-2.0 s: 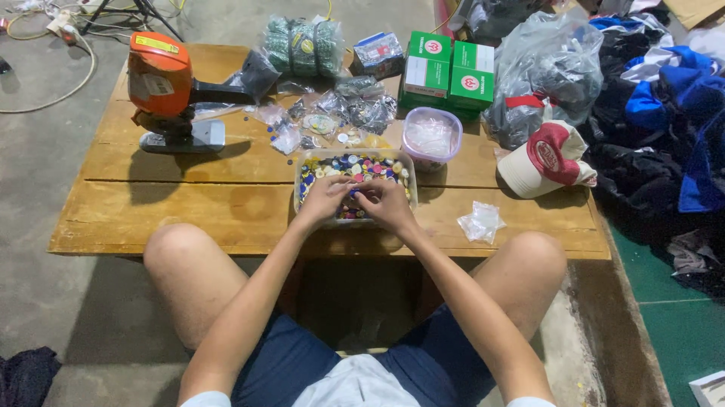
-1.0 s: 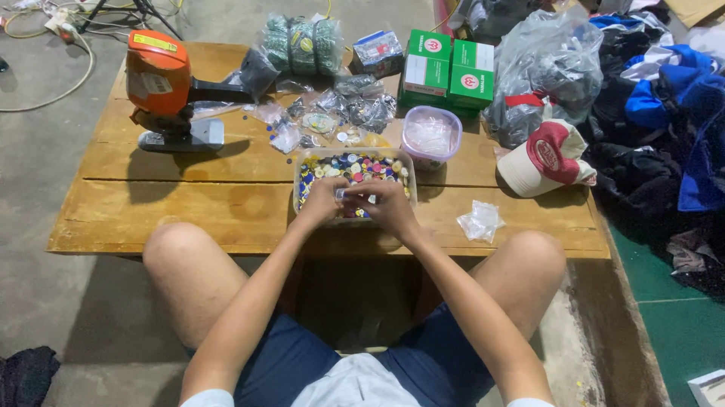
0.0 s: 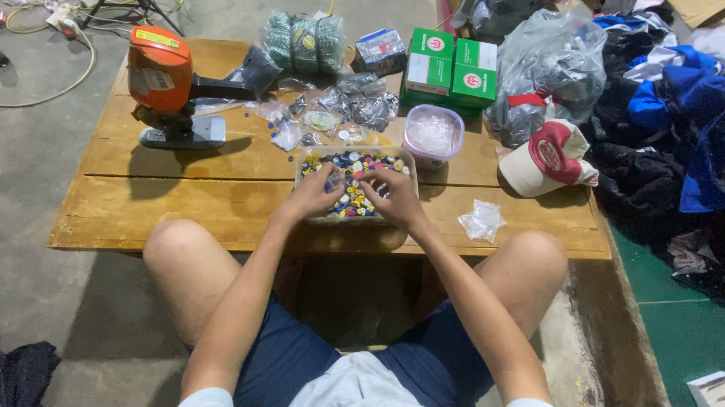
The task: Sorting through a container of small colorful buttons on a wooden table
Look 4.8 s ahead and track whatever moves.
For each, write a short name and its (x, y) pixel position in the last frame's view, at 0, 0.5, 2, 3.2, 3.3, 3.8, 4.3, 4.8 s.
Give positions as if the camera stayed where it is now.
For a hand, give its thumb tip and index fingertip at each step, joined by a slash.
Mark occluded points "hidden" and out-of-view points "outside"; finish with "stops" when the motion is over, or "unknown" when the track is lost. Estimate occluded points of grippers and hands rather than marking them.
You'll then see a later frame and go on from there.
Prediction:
small clear plastic zip bag: (333, 183) (335, 195) (344, 195) (340, 186) (341, 187) (339, 187) (337, 183) (333, 180)
left hand: (344, 194)/(340, 183) (341, 203)/(342, 192) (357, 203)/(357, 190) (360, 189)/(360, 180) (363, 195)/(363, 182) (359, 192)/(362, 182) (360, 191)/(360, 183) (355, 182)/(355, 178)
right hand: (359, 183)/(356, 178) (367, 211)/(364, 205) (373, 195)/(364, 192) (357, 190)/(356, 182) (365, 188)/(359, 181) stops

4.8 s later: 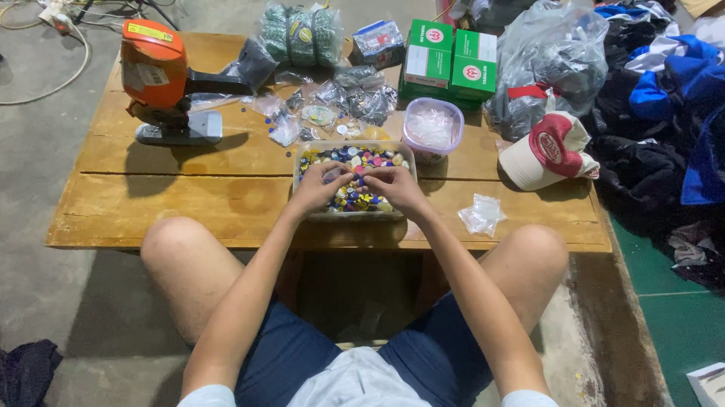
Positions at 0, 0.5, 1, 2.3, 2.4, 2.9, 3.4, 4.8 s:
small clear plastic zip bag: (332, 175) (333, 175) (341, 186) (348, 188) (349, 188) (334, 173) (336, 190) (336, 182)
left hand: (354, 177)/(353, 173) (354, 175)/(355, 173) (357, 199)/(356, 188) (364, 207)/(363, 176) (365, 206)/(363, 176) (358, 172)/(355, 166) (349, 200)/(338, 190) (352, 187)/(353, 179)
right hand: (361, 180)/(355, 172) (363, 178)/(361, 171) (358, 177)/(356, 167) (364, 180)/(353, 168) (367, 182)/(355, 167) (382, 176)/(365, 166) (384, 202)/(373, 198) (364, 183)/(363, 177)

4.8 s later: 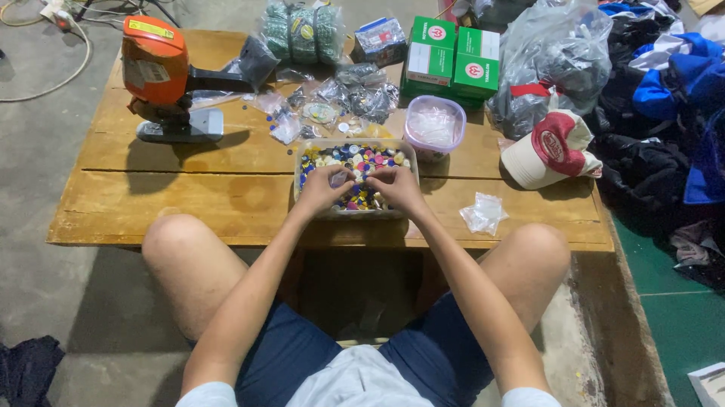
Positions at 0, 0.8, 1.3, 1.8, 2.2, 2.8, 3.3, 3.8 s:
left hand: (354, 185)/(355, 176) (350, 195)/(350, 190) (357, 197)/(362, 187) (357, 198)/(359, 191) (359, 198)/(362, 187) (360, 182)/(361, 174) stops
right hand: (365, 181)/(364, 175) (377, 187)/(375, 182) (372, 191)/(372, 189) (368, 196)/(366, 190) (365, 194)/(362, 188) (363, 176)/(363, 168) (359, 180)/(358, 167) (361, 174)/(359, 169)

